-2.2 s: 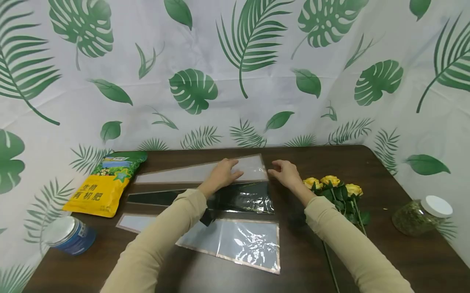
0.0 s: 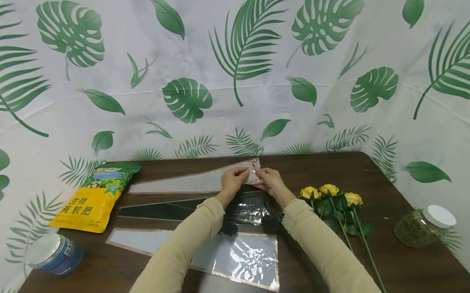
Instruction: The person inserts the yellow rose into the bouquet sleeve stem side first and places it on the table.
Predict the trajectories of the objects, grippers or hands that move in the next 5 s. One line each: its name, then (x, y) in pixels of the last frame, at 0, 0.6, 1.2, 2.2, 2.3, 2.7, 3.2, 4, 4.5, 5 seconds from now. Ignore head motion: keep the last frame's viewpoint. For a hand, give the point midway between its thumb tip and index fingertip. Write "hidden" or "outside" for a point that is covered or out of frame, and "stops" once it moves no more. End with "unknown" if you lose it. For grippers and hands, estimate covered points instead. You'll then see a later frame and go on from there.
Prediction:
yellow rose: (314, 206) (314, 206) (314, 206) (308, 212) (307, 205) (310, 179) (328, 148) (291, 163) (285, 164) (283, 167)
right hand: (258, 171) (263, 170) (315, 200) (307, 214) (306, 205) (310, 177) (323, 144) (285, 159) (281, 158) (286, 156)

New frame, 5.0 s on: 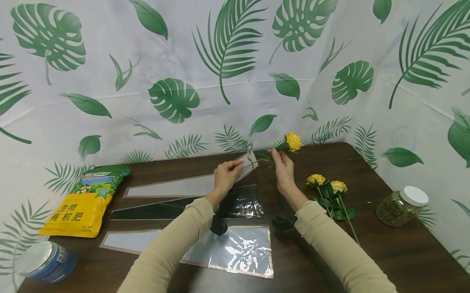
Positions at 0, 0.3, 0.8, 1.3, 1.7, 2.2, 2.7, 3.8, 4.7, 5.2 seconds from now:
pale pink bouquet sleeve: (195, 185) (196, 184) (199, 182) (198, 183) (202, 185) (201, 184) (201, 185) (202, 180) (200, 176) (198, 178)
yellow rose: (267, 158) (264, 157) (256, 160) (260, 160) (256, 164) (262, 164) (262, 162) (252, 169) (225, 171) (217, 176)
left hand: (245, 163) (246, 163) (249, 163) (250, 165) (251, 164) (251, 163) (252, 164) (252, 160) (252, 156) (245, 157)
right hand: (273, 150) (270, 155) (267, 157) (275, 153) (271, 158) (279, 155) (288, 145) (275, 158) (257, 164) (256, 165)

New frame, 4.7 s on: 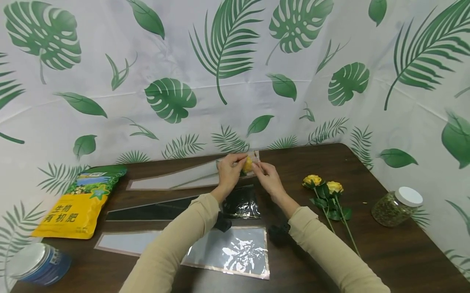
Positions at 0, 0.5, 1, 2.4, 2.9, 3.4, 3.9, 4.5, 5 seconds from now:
black bouquet sleeve: (181, 208) (181, 208) (181, 208) (184, 207) (182, 211) (187, 208) (194, 209) (199, 206) (200, 208)
left hand: (249, 157) (242, 157) (227, 174) (245, 198) (243, 193) (245, 189) stops
right hand: (254, 165) (253, 165) (257, 168) (257, 203) (253, 191) (249, 189) (256, 188) (268, 191) (332, 216)

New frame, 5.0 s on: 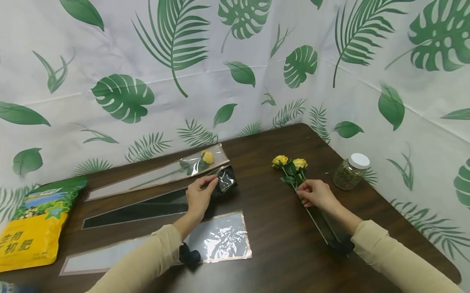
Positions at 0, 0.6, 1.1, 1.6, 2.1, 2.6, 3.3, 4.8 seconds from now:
black bouquet sleeve: (164, 204) (165, 204) (167, 203) (169, 201) (171, 201) (171, 202) (170, 204) (174, 201)
yellow rose: (292, 184) (286, 185) (280, 159) (284, 142) (258, 153) (248, 159) (253, 159) (236, 170)
right hand: (298, 192) (293, 195) (280, 163) (277, 143) (251, 157) (240, 163) (250, 157) (246, 161)

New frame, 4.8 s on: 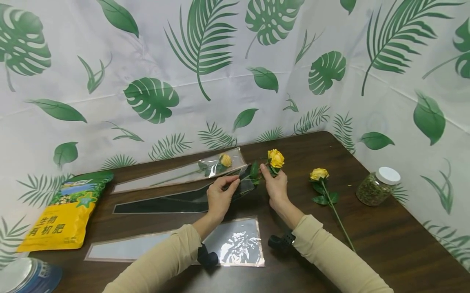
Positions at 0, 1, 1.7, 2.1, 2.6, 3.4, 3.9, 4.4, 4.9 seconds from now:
black bouquet sleeve: (190, 201) (191, 200) (191, 198) (190, 197) (190, 195) (190, 194) (186, 201) (181, 204) (179, 203)
yellow rose: (253, 175) (247, 177) (244, 176) (241, 176) (239, 179) (228, 183) (226, 187) (222, 192) (221, 193)
left hand: (241, 178) (243, 176) (242, 173) (241, 172) (242, 172) (244, 171) (234, 178) (222, 193) (214, 200)
right hand: (264, 166) (266, 165) (266, 166) (263, 168) (259, 171) (251, 178) (254, 180) (253, 186) (264, 193)

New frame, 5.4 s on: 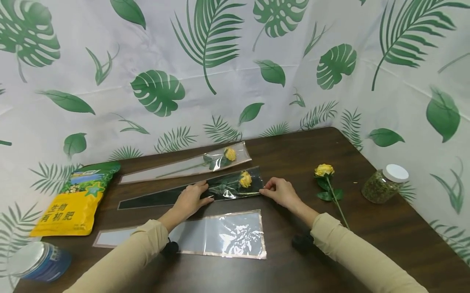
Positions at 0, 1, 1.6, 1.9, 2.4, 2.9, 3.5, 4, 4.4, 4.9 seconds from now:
black bouquet sleeve: (181, 195) (196, 191) stops
pale blue bouquet sleeve: (190, 236) (187, 227) (188, 227) (191, 225) (193, 221) (191, 227) stops
yellow rose: (334, 195) (334, 195) (334, 195) (334, 195) (334, 195) (334, 195) (334, 195) (334, 195) (332, 198) (316, 193)
left hand: (213, 192) (251, 219) (250, 217) (251, 210) (252, 211) (250, 207) (248, 204) stops
right hand: (266, 192) (269, 221) (262, 214) (259, 216) (259, 214) (262, 208) (263, 202) (327, 184) (335, 205) (317, 194)

